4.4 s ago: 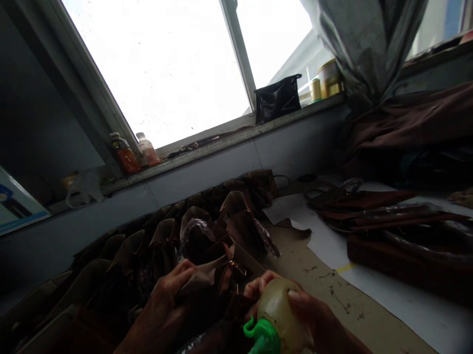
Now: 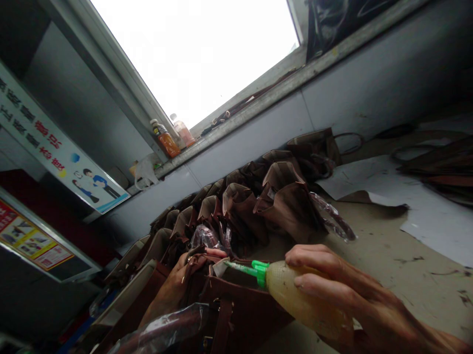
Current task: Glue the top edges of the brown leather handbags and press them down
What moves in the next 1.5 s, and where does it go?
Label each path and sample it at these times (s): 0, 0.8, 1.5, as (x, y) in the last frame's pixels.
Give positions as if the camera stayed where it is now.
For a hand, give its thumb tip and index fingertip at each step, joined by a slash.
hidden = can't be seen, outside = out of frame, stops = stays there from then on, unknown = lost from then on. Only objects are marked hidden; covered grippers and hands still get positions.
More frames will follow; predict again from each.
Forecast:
glue squeeze bottle with green nozzle: (305, 298) (298, 306) (306, 296)
right hand: (318, 301)/(299, 290) (305, 302)/(289, 304) (310, 297)/(300, 291)

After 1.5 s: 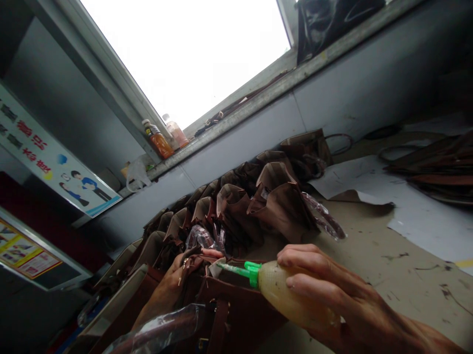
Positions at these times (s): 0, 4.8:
glue squeeze bottle with green nozzle: (296, 297) (354, 339)
brown leather handbag with plastic-wrapped handles: (214, 315) (240, 347)
left hand: (203, 252)/(215, 256) (259, 280)/(262, 297)
right hand: (300, 298)/(289, 293) (360, 336)/(340, 348)

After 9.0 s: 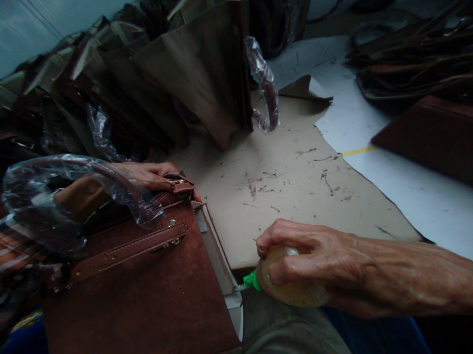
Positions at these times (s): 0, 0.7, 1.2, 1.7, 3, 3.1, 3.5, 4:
glue squeeze bottle with green nozzle: (290, 277) (307, 282) (301, 265) (277, 243) (277, 244) (282, 260) (276, 233) (281, 238)
brown leather handbag with plastic-wrapped handles: hidden (86, 299) (76, 306) (76, 305) hidden hidden hidden hidden
right hand: (298, 287)/(274, 296) (315, 292)/(287, 295) (306, 269)/(280, 269) (285, 248)/(259, 249) (276, 263)/(265, 248) (279, 275)/(269, 255) (269, 257)/(262, 229) (276, 261)/(266, 232)

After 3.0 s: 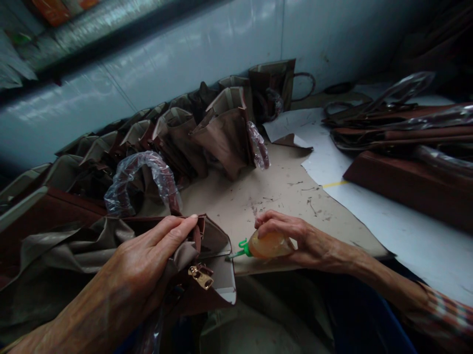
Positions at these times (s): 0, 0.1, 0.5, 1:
glue squeeze bottle with green nozzle: (269, 244) (272, 255) (268, 237) (273, 242)
right hand: (269, 259)/(260, 246) (270, 266)/(263, 251) (263, 253)/(259, 234) (270, 261)/(262, 237)

